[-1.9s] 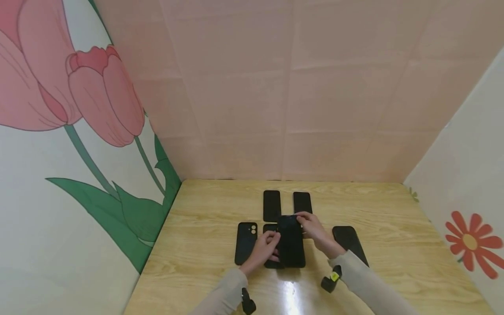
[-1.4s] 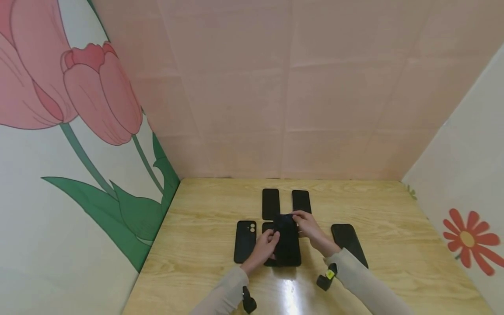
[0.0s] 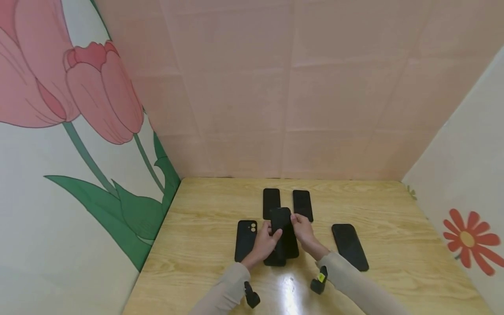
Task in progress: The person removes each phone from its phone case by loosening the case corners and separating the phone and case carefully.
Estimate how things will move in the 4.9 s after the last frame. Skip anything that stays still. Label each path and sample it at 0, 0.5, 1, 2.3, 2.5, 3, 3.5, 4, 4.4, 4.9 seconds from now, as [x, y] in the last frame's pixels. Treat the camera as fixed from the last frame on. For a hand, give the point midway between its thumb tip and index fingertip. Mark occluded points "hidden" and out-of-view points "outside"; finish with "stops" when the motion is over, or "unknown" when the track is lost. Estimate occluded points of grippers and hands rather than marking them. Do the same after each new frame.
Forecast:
black smartphone with light edges: [284, 233] [286, 233] [286, 235] [277, 235] [276, 234] [273, 226] [270, 222] stops
black phone case: [284, 234] [286, 234] [286, 236] [277, 235] [276, 235] [273, 227] [270, 223] stops
left hand: [288, 229] [290, 230] [289, 231] [281, 231] [280, 230] [276, 222] [273, 220] [276, 220] stops
right hand: [300, 217] [304, 219] [304, 221] [294, 218] [293, 219] [291, 220] [291, 227] [291, 230] [297, 229] [299, 228]

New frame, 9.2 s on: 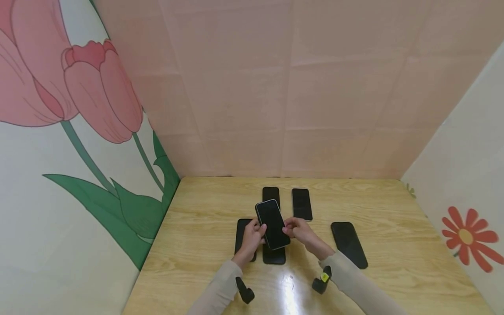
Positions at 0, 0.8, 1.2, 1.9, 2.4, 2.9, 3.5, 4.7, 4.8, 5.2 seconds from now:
black smartphone with light edges: [272, 225] [274, 226] [278, 226] [290, 220] [301, 216] [313, 205] [325, 200] [329, 203] stops
black phone case: [270, 227] [270, 228] [265, 228] [269, 232] [271, 233] [274, 234] [275, 235] [278, 235] stops
right hand: [293, 229] [294, 230] [298, 229] [310, 225] [320, 220] [331, 208] [343, 203] [348, 207] stops

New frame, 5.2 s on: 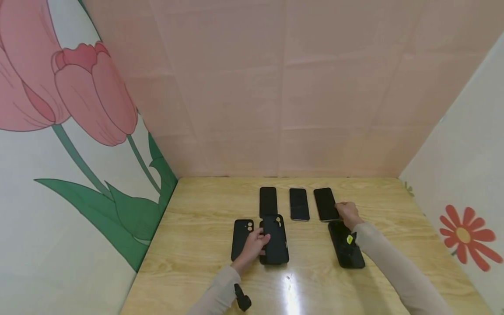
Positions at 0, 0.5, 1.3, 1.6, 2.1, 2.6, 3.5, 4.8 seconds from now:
black phone case: [275, 239] [275, 239] [277, 240] [280, 240] [285, 242] [293, 243] [303, 245] [303, 247]
left hand: [278, 232] [279, 233] [279, 234] [282, 234] [288, 236] [296, 237] stops
right hand: [347, 207] [348, 206] [349, 206] [349, 207] [344, 213] [344, 219] [343, 225] [347, 223]

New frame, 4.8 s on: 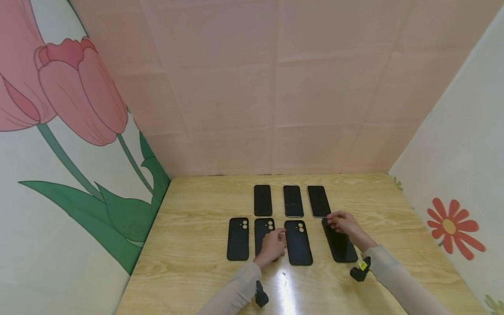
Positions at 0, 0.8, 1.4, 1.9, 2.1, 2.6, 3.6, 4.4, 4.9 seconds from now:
black smartphone in black case: [339, 240] [339, 240] [340, 239] [340, 239] [340, 240] [339, 239] [328, 231] [309, 228] [293, 229]
left hand: [295, 234] [294, 234] [290, 235] [289, 235] [289, 235] [289, 234] [288, 234] [285, 227] [286, 223]
right hand: [340, 219] [346, 223] [351, 228] [350, 228] [348, 230] [349, 226] [343, 213] [323, 210] [308, 210]

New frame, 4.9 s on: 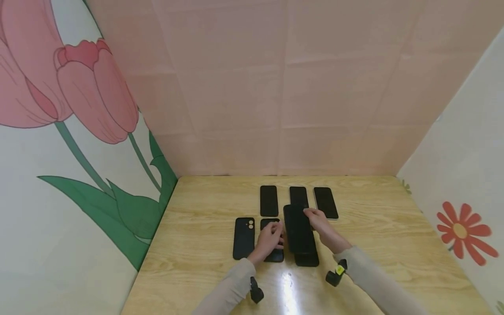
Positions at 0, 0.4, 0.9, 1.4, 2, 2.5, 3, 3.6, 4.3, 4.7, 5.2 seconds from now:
black smartphone in black case: [299, 229] [289, 229] [283, 228] [284, 229] [281, 229] [279, 223] [284, 224] [280, 224] [279, 222] [282, 225] [281, 226]
left hand: [292, 224] [292, 223] [289, 221] [289, 222] [286, 220] [284, 216] [289, 220] [281, 217] [282, 216] [287, 218] [286, 221]
right hand: [314, 211] [304, 212] [298, 212] [301, 218] [300, 210] [297, 219] [301, 219] [300, 219] [294, 206] [296, 206] [295, 210]

